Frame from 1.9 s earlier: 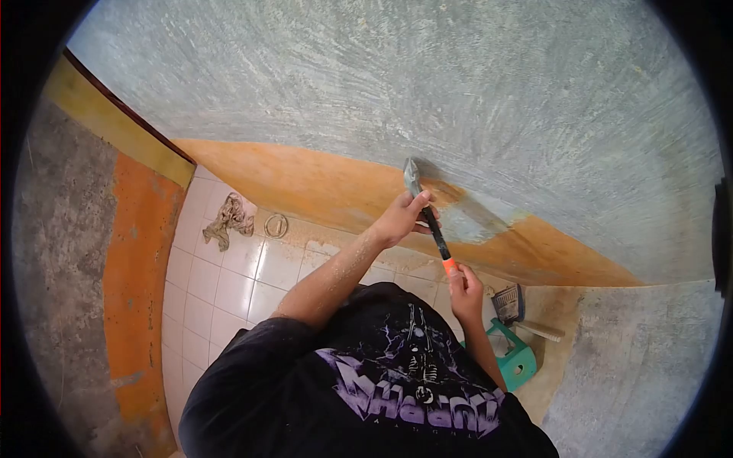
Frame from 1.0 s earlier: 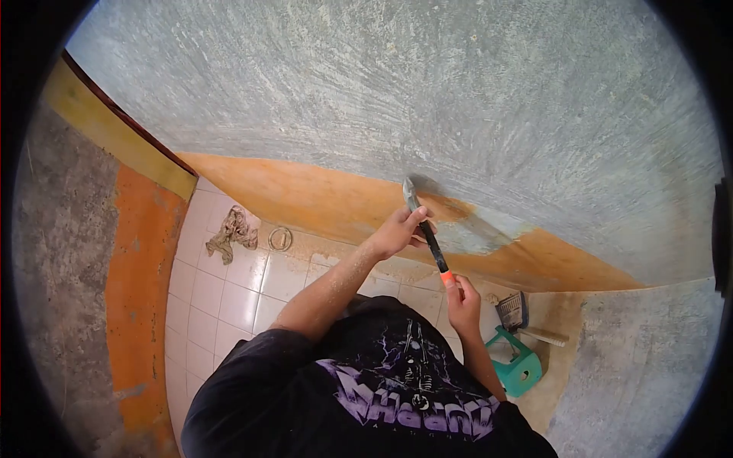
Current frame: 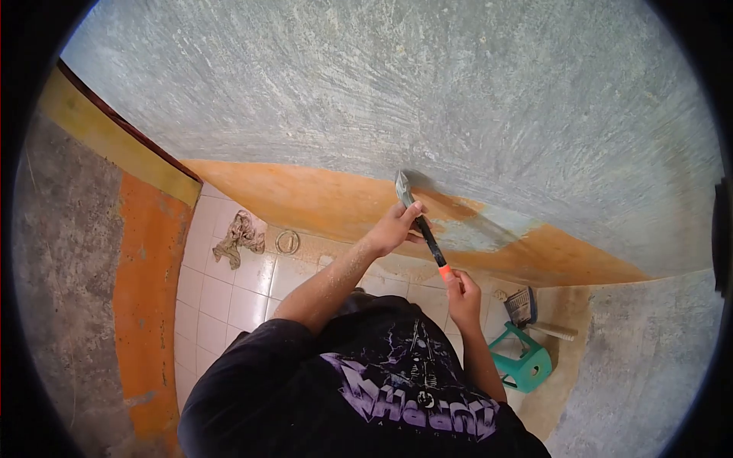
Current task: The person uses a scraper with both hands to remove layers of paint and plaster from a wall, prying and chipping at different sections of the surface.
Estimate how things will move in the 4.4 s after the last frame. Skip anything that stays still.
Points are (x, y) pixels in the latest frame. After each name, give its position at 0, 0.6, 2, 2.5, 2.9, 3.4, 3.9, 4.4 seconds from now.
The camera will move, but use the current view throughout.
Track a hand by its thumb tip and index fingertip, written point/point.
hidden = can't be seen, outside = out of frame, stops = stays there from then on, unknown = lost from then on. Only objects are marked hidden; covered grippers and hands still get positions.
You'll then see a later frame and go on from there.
long scraper with black and orange handle: (428, 236) (423, 238) (444, 240) (431, 236) (419, 231) (426, 233) (416, 230) (409, 229)
left hand: (418, 202)/(424, 213) (412, 203)/(419, 214) (423, 201)/(441, 207) (405, 195)/(423, 206) (391, 192)/(410, 202) (398, 194)/(417, 204) (388, 191)/(408, 200) (380, 190)/(400, 200)
right hand: (448, 275)/(447, 277) (441, 276)/(443, 279) (464, 277)/(457, 277) (453, 272)/(447, 274) (444, 267)/(439, 270) (448, 269)/(444, 271) (440, 268)/(437, 272) (434, 267)/(430, 269)

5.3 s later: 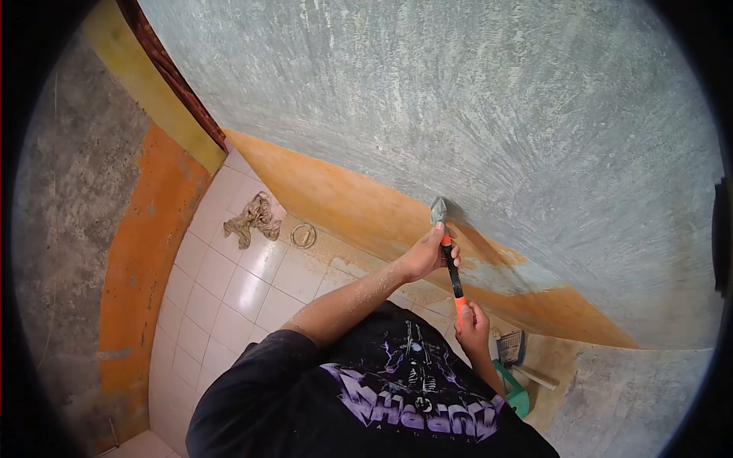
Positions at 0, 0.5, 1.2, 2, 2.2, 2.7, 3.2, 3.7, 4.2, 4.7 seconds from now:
long scraper with black and orange handle: (451, 264) (433, 256) (444, 262) (432, 257) (417, 251) (408, 245) (394, 242) (450, 270) (451, 265) (436, 258)
left hand: (439, 220)/(452, 238) (418, 211)/(434, 227) (431, 217)/(447, 234) (413, 209)/(431, 224) (401, 203)/(420, 218) (388, 196)/(408, 211) (377, 194)/(396, 208) (440, 221)/(452, 238) (439, 221)/(454, 234) (423, 214)/(439, 228)
right hand: (464, 306)/(458, 306) (447, 296)/(441, 297) (457, 304)/(452, 304) (444, 295)/(440, 297) (431, 290)/(427, 292) (420, 283)/(416, 286) (406, 287)/(403, 285) (457, 311)/(451, 306) (462, 305)/(457, 302) (449, 300)/(445, 298)

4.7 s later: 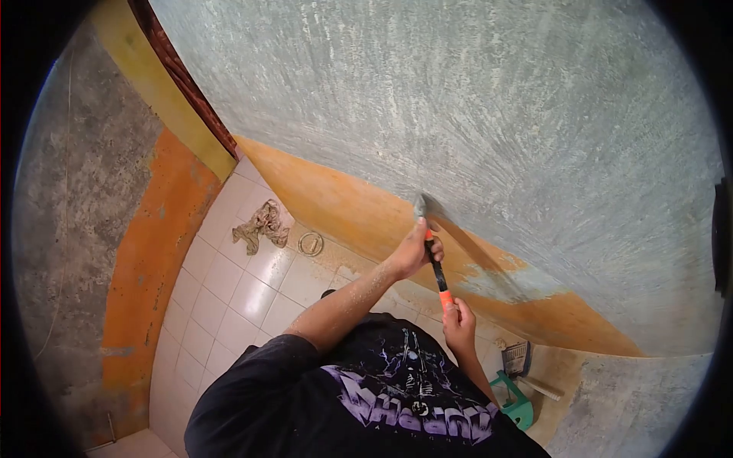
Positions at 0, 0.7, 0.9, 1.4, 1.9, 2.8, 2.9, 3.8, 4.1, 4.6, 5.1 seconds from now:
long scraper with black and orange handle: (435, 261) (443, 269) (441, 267) (418, 252) (401, 244) (378, 232) (362, 223) (353, 231) (366, 237) (383, 239) (384, 237)
left hand: (422, 218)/(438, 231) (432, 223)/(446, 238) (429, 221)/(443, 236) (401, 206)/(419, 219) (385, 199)/(403, 212) (356, 184)/(376, 198) (343, 179)/(363, 191) (350, 189)/(359, 202) (367, 197)/(376, 208) (379, 198)/(388, 209) (378, 198)/(387, 207)
right hand: (448, 303)/(445, 302) (450, 311)/(447, 307) (448, 310)/(445, 306) (432, 294)/(433, 291) (416, 287)/(417, 285) (389, 272)/(392, 273) (379, 263)/(382, 265) (357, 269)/(354, 273) (371, 277)/(368, 284) (389, 280)/(391, 285) (390, 278)/(392, 282)

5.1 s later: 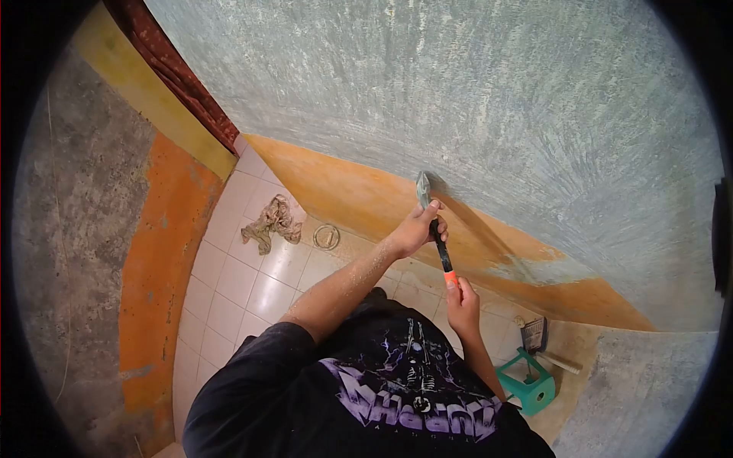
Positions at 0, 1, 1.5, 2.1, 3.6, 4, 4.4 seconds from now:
long scraper with black and orange handle: (441, 242) (425, 236) (409, 228) (389, 219) (343, 201) (329, 197) (318, 193)
left hand: (435, 201)/(442, 210) (418, 193)/(428, 202) (401, 186)/(413, 197) (378, 178)/(392, 189) (333, 163)/(346, 172) (320, 160)/(335, 169) (310, 157)/(323, 165)
right hand: (450, 283)/(449, 284) (436, 277)/(437, 280) (422, 269)/(425, 280) (401, 259)/(405, 264) (354, 235)/(360, 240) (338, 231)/(345, 236) (325, 225)/(333, 230)

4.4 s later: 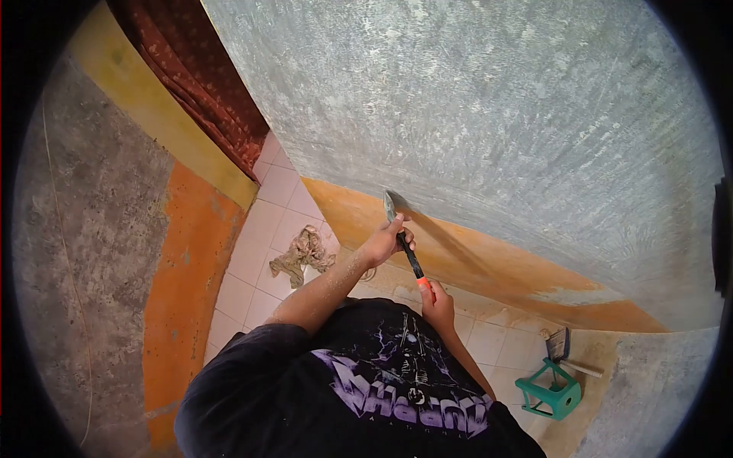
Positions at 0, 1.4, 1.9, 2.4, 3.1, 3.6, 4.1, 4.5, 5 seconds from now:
long scraper with black and orange handle: (410, 252) (459, 272) (456, 267) (444, 263) (429, 256) (427, 256) (420, 255) (416, 255) (412, 252)
left hand: (400, 215)/(410, 221) (454, 242)/(456, 246) (449, 238)/(451, 242) (437, 234)/(439, 238) (420, 227)/(424, 232) (418, 228)/(423, 233) (413, 228)/(417, 233) (409, 226)/(415, 233) (403, 223)/(408, 229)
right hand: (422, 285)/(425, 288) (473, 306)/(467, 310) (469, 299)/(466, 304) (458, 297)/(455, 299) (445, 291)/(442, 294) (441, 290)/(438, 293) (434, 292)/(432, 294) (430, 292)/(428, 294) (426, 288)/(423, 290)

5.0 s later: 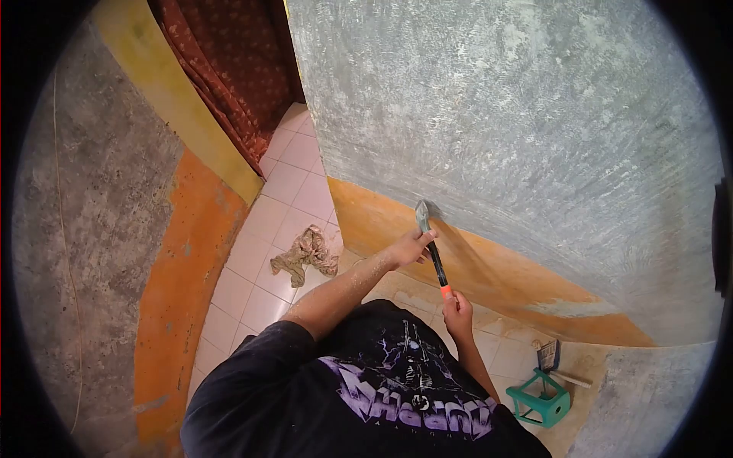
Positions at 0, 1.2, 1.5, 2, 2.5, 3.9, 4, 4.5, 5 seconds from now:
long scraper with black and orange handle: (436, 259) (419, 252) (408, 247) (405, 245) (393, 239) (373, 230) (367, 229) (370, 230) (375, 233)
left hand: (432, 230)/(433, 237) (414, 225)/(415, 231) (404, 220)/(406, 227) (400, 217)/(402, 226) (386, 210)/(389, 219) (366, 200)/(373, 208) (362, 199)/(367, 208) (363, 200)/(369, 209) (354, 194)/(377, 199)
right hand: (447, 294)/(443, 296) (430, 285)/(428, 287) (419, 283)/(418, 286) (418, 280)/(417, 284) (406, 274)/(407, 278) (388, 264)/(390, 268) (380, 263)/(383, 268) (383, 264)/(385, 271) (390, 268)/(388, 272)

